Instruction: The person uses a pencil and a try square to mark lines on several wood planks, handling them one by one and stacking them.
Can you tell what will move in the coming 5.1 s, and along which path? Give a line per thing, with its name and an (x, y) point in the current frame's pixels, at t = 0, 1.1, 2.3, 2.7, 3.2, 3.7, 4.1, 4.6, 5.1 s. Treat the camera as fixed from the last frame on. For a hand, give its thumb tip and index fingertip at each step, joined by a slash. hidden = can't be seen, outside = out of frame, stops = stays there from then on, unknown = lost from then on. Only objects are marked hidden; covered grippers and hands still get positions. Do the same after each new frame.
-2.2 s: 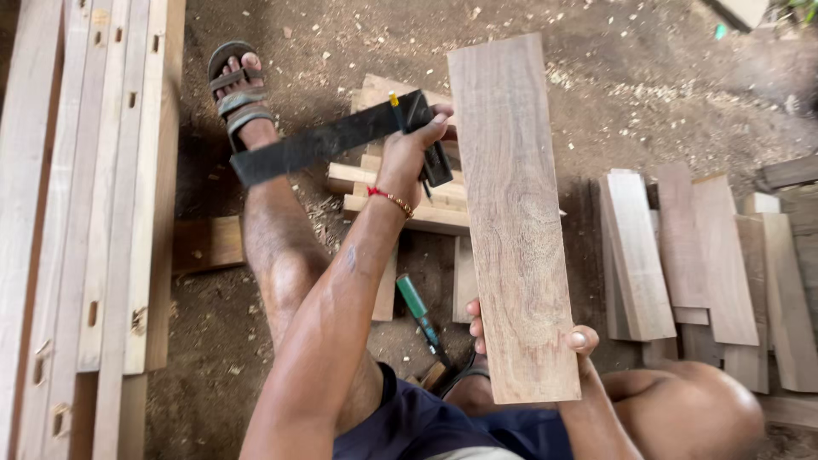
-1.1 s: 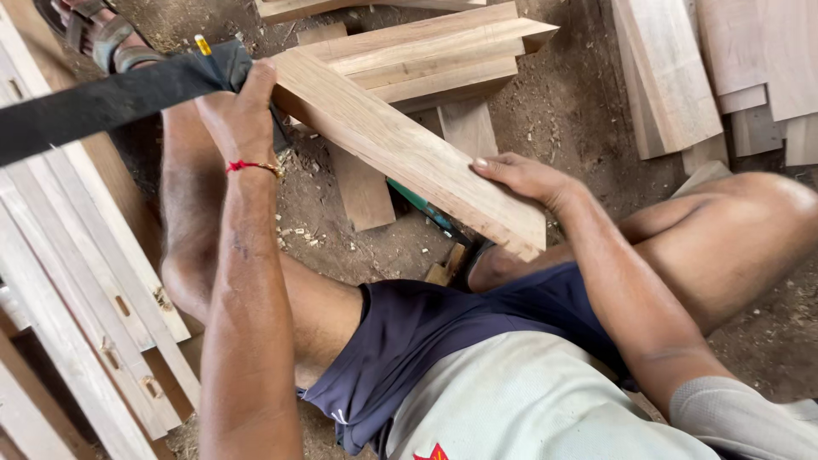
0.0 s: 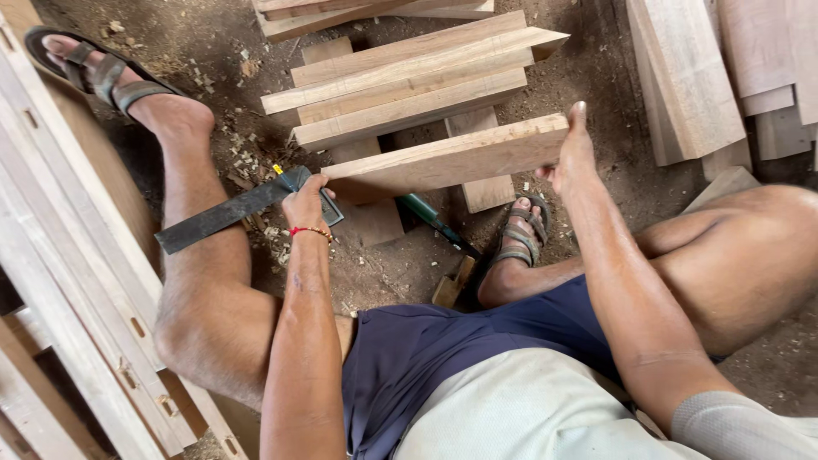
light wood plank: (445, 160) (415, 137) (423, 129) (399, 133) (426, 143) (410, 152) (423, 151) (408, 138) (404, 129)
black metal try square: (245, 207) (236, 205) (252, 198) (226, 208) (247, 203) (232, 216) (242, 208) (228, 201) (221, 191)
left hand: (321, 177)/(321, 178) (317, 166)/(303, 157) (321, 163)/(312, 158) (308, 169)/(296, 161) (330, 181)/(323, 175) (316, 193)/(305, 185) (328, 187)/(318, 179) (314, 170)/(304, 167) (310, 163)/(304, 161)
right hand: (583, 106)/(554, 123) (525, 112)/(530, 100) (521, 113)/(523, 91) (506, 114)/(513, 93) (553, 128)/(541, 120) (535, 130)/(524, 122) (551, 135)/(539, 122) (520, 111)/(529, 91) (519, 111)/(527, 91)

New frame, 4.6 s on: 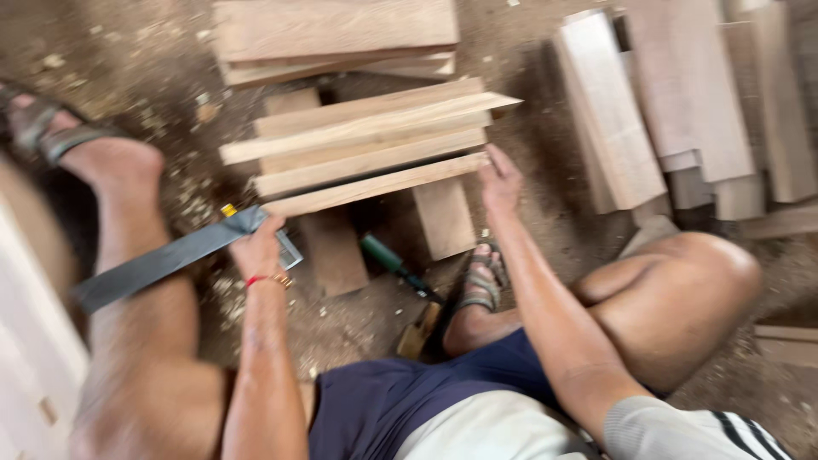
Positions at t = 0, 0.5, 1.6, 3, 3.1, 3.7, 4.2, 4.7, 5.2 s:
black metal try square: (182, 254) (173, 245) (176, 247) (306, 164) (336, 150) (409, 153) (418, 142) (424, 147) (425, 147)
blue pencil with yellow end: (243, 225) (241, 225) (236, 205) (434, 227) (458, 208) (534, 207) (506, 189) (508, 186) (499, 184)
left hand: (278, 218)/(267, 215) (274, 212)/(267, 210) (274, 189)/(265, 184) (401, 165)/(386, 170) (409, 201)/(391, 208) (407, 217)/(416, 198) (407, 218)/(431, 180) (411, 223)/(436, 184) (411, 225)/(437, 184)
right hand: (481, 162)/(488, 143) (480, 161)/(487, 143) (473, 189)/(480, 150) (454, 259)/(448, 246) (460, 234)/(459, 231) (511, 192)/(498, 190) (502, 168)/(493, 181) (509, 165)/(491, 155) (491, 171)/(487, 152)

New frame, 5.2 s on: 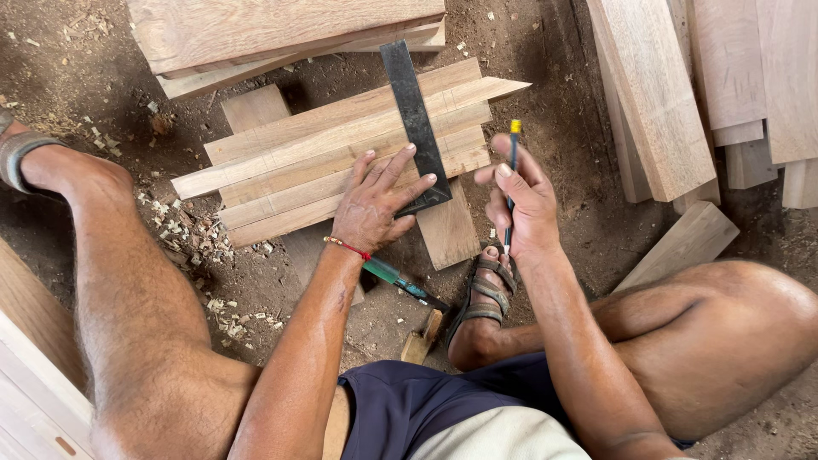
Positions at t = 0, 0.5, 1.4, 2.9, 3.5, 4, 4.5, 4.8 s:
blue pencil with yellow end: (511, 187) (508, 181) (489, 200) (520, 191) (491, 200) (490, 200) (498, 198) (527, 181)
left hand: (409, 226)/(434, 179) (411, 225)/(435, 179) (411, 220)/(436, 179) (409, 219)/(436, 175) (412, 216)/(439, 174) (414, 214)/(441, 172) (415, 213)/(443, 170) (412, 204)/(438, 163)
right hand: (500, 170)/(496, 142) (513, 170)/(483, 187) (463, 186)/(460, 169) (496, 174)/(489, 164) (465, 183)/(467, 166) (464, 183)/(465, 165) (468, 181)/(468, 169) (488, 171)/(487, 159)

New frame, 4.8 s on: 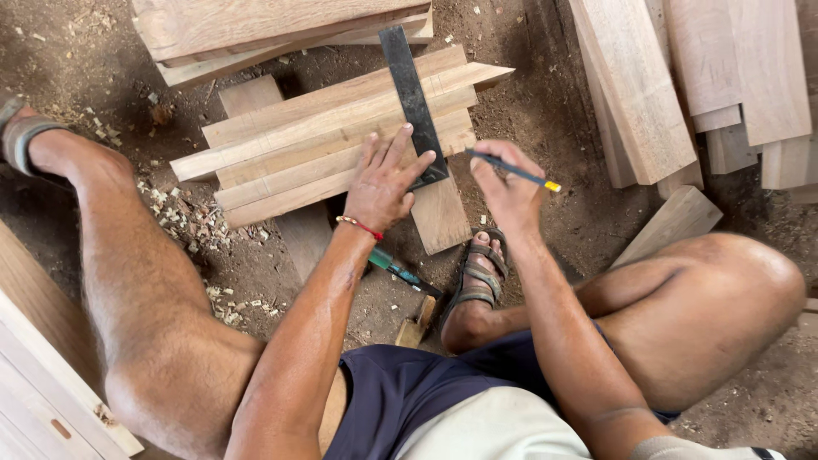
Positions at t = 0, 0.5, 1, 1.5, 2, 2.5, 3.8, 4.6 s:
black metal try square: (415, 109) (372, 148) (331, 178) (307, 158) (303, 155) stops
blue pencil with yellow end: (514, 170) (314, 228) (332, 247) (249, 235) (317, 228) (299, 205) (276, 236) (287, 238)
left hand: (407, 196)/(432, 156) (347, 202)/(344, 186) (347, 228)/(354, 220) (236, 217)/(285, 241) (320, 215)/(329, 222) (323, 211)/(326, 200) (279, 225)/(262, 207) (288, 228)/(276, 210)
right hand: (478, 161)/(477, 150) (372, 259)/(371, 237) (361, 253)/(355, 224) (367, 220)/(354, 195) (368, 216)/(357, 189) stops

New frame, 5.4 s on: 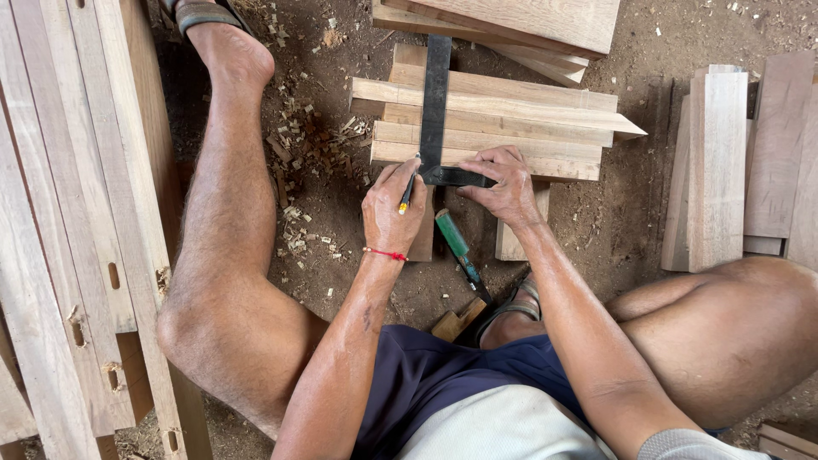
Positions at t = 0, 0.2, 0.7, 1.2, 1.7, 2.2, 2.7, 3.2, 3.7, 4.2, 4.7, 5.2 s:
black metal try square: (433, 119) (432, 119) (434, 117) (434, 116) (429, 118) (429, 117) (427, 118) (427, 117) (397, 115) stops
blue pencil with yellow end: (410, 187) (411, 186) (400, 192) (374, 168) (367, 157) (394, 171) (400, 177) (371, 177) (343, 163) (355, 163) stops
left hand: (416, 177)/(414, 157) (418, 173)/(415, 155) (405, 184)/(408, 179) (389, 163)/(390, 157) (386, 147)/(388, 163) (403, 165)/(400, 146) (409, 167)/(406, 149) (382, 170)/(387, 163) (353, 155)/(354, 139) (362, 158)/(361, 142) (369, 161)/(369, 143) (369, 160)/(369, 166)
right hand: (458, 197)/(462, 168) (459, 196)/(461, 168) (458, 195)/(463, 166) (455, 193)/(460, 166) (455, 195)/(458, 164) (454, 197)/(457, 166) (453, 196)/(457, 167) (452, 193)/(455, 164) (426, 192)/(427, 161) (424, 191)/(424, 161) (425, 192)/(424, 163) (415, 192)/(420, 163)

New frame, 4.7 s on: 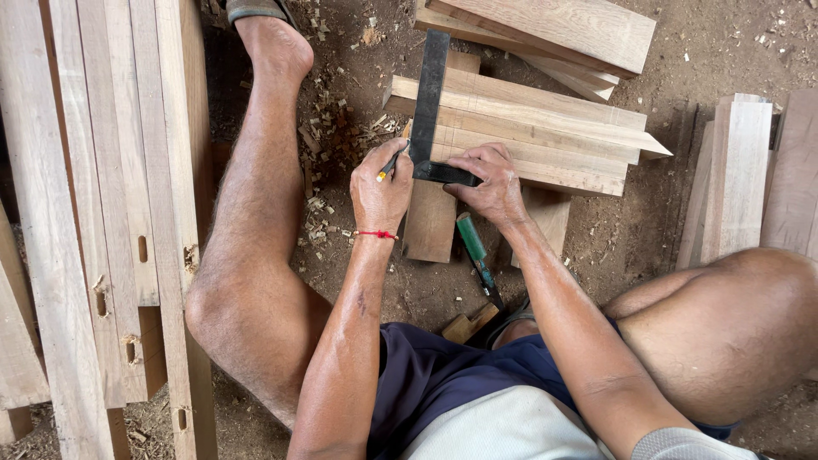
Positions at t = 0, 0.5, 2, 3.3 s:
light wood plank: (519, 169) (519, 169) (471, 212) outside
black metal try square: (427, 115) (427, 111) (405, 31) outside
blue pencil with yellow end: (391, 162) (390, 159) (359, 91) (377, 32)
left hand: (401, 155)/(402, 138) (399, 155)/(397, 162) (353, 21)/(366, 37) outside
right hand: (448, 193)/(452, 163) (441, 191)/(449, 162) (498, 229)/(489, 189) (541, 58)/(552, 8)

